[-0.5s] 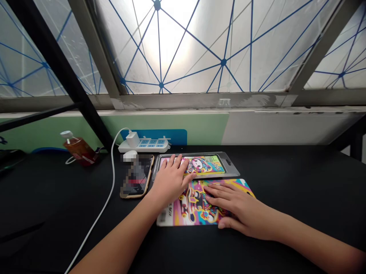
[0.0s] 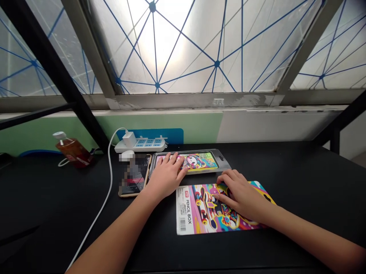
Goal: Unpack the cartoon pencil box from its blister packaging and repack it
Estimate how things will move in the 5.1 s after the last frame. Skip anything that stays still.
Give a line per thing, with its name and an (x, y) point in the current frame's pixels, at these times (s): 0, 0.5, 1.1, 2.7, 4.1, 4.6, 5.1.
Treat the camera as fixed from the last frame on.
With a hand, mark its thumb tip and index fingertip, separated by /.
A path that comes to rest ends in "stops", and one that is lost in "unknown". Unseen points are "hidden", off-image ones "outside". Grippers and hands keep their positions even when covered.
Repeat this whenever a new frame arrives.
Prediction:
cartoon pencil box: (188, 162) (188, 167) (191, 170) (184, 178) (202, 168) (203, 170) (206, 167)
printed cardboard backing card: (228, 205) (251, 176) (259, 175) (237, 179) (203, 183) (207, 186) (209, 158)
clear plastic blister tray: (193, 163) (192, 167) (194, 171) (182, 188) (203, 169) (207, 172) (210, 170)
left hand: (187, 168)/(185, 158) (187, 167)/(187, 162) (188, 172)/(187, 165) (186, 161)/(184, 152) (193, 182)/(192, 170) (192, 184)/(190, 160) (189, 171)/(186, 151)
right hand: (216, 193)/(217, 186) (235, 165)/(241, 169) (246, 159)/(250, 164) (218, 172)/(214, 159) (230, 179)/(225, 179) (222, 175)/(222, 168) (224, 175)/(228, 160)

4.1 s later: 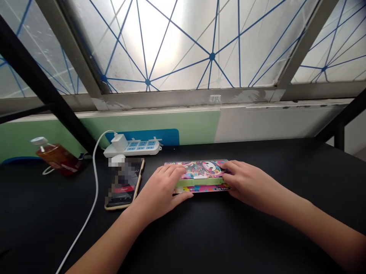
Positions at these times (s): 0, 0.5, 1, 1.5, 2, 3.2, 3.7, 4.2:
cartoon pencil box: (197, 175) (196, 180) (199, 178) (194, 186) hidden (180, 174) stops
printed cardboard backing card: (200, 189) (205, 192) (206, 161) (198, 172) (210, 172) (250, 171) (276, 174) (208, 200)
clear plastic blister tray: (200, 174) (205, 178) (208, 176) hidden hidden (191, 173) (188, 167) (195, 167)
left hand: (188, 189)/(188, 177) (188, 192)/(185, 164) (184, 178)/(180, 155) (179, 188)/(180, 172) (192, 196)/(180, 164) (181, 178)/(182, 165) (172, 171)/(174, 160) (182, 173)/(183, 163)
right hand: (230, 185)/(225, 184) (221, 182)/(221, 172) (224, 181)/(228, 163) (215, 186)/(206, 172) (229, 191)/(215, 174) (222, 184)/(206, 166) (251, 177)/(221, 164) (165, 243)/(153, 211)

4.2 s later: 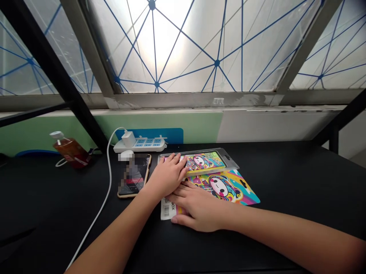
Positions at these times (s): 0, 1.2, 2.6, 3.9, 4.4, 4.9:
cartoon pencil box: (193, 162) (194, 161) (214, 202) (210, 194) (206, 202) (203, 196)
printed cardboard backing card: (210, 192) (204, 180) stops
left hand: (187, 168)/(187, 158) (186, 167)/(182, 150) (180, 220)/(168, 177) (178, 205)/(175, 190) (183, 219)/(168, 178) (180, 212)/(163, 174)
right hand: (174, 223)/(162, 198) (206, 165)/(209, 153) (248, 181)/(243, 180) (236, 180)/(239, 183) (220, 182)/(224, 178) (197, 182)/(196, 183)

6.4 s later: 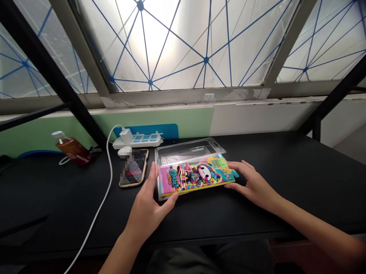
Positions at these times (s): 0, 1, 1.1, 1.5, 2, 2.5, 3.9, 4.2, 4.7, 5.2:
cartoon pencil box: (196, 176) (190, 153) (189, 153) (187, 153) (187, 153) (185, 161) (190, 163) (198, 166) (198, 167) (199, 160)
printed cardboard backing card: (232, 172) (232, 172) (196, 179) (200, 185) (208, 198) (244, 165) (250, 164) (249, 167) (244, 167) (207, 166)
clear plastic blister tray: (189, 150) (189, 150) (189, 150) (189, 150) (189, 150) (188, 160) (194, 162) (200, 165) (196, 165) (199, 162)
left hand: (173, 190)/(154, 161) (184, 160)/(178, 148) (188, 161)/(182, 150) (189, 161)/(182, 151) (187, 159)/(183, 152) (185, 157)/(182, 157) (188, 161)/(189, 155) (201, 161)/(203, 158) (182, 149)/(184, 147) (183, 152)/(184, 148)
right hand: (227, 182)/(225, 167) (210, 160)/(205, 151) (205, 175)/(199, 165) (203, 206)/(195, 186) (199, 181)/(206, 178) (229, 151)/(237, 157) (227, 150)/(230, 153) (221, 154)/(225, 157) (226, 160)/(223, 151) (184, 159)/(184, 156)

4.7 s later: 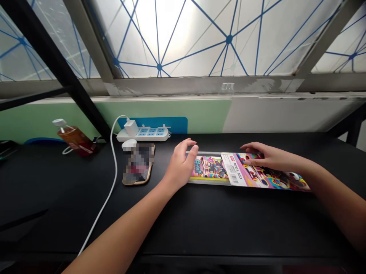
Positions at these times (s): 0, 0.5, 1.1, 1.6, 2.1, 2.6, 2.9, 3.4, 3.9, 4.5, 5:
cartoon pencil box: (213, 168) (216, 162) (220, 154) (220, 159) (219, 161) (220, 157) (216, 158) hidden hidden (210, 161) (210, 161)
printed cardboard backing card: (264, 170) (222, 167) (218, 162) (216, 169) (217, 174) (218, 142) (215, 151) (210, 160) (229, 160) (248, 159) (254, 162)
clear plastic blister tray: (216, 169) (218, 164) (219, 158) (217, 159) (218, 163) (220, 158) (215, 160) hidden hidden (196, 161) (202, 162)
left hand: (195, 146)/(196, 144) (196, 150)/(196, 145) (198, 155)/(196, 152) (206, 173)/(204, 152) (204, 169)/(197, 151) (207, 165)/(204, 139) (198, 163)/(195, 154) (202, 177)/(197, 161) (209, 181)/(195, 149) (214, 172)/(203, 150) (203, 164)/(200, 151)
right hand: (244, 161)/(239, 150) (195, 158)/(194, 154) (240, 154)/(248, 154) (243, 171)/(251, 173) (233, 167)/(230, 158) (232, 162)/(237, 139) (230, 163)/(231, 155) (218, 175)/(212, 160) (238, 168)/(229, 162) (224, 181)/(212, 161) (219, 181)/(209, 158)

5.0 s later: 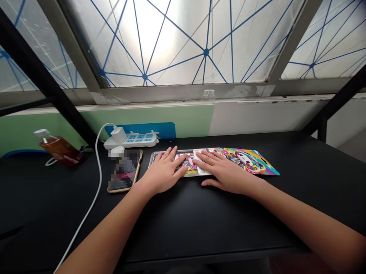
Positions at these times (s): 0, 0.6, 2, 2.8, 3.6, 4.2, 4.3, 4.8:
cartoon pencil box: (186, 164) (186, 164) (186, 164) (186, 164) (177, 158) (170, 157) (172, 171) (183, 196)
printed cardboard backing card: (234, 162) (268, 162) (199, 198) (195, 184) (191, 187) stops
clear plastic blister tray: (188, 165) (188, 162) (192, 158) stops
right hand: (204, 182)/(193, 161) (245, 160)/(225, 151) (165, 224)/(153, 206) (164, 200)/(156, 192) (194, 159)/(196, 150) (202, 158)/(199, 146) (211, 165)/(205, 151) (224, 200)/(210, 187)

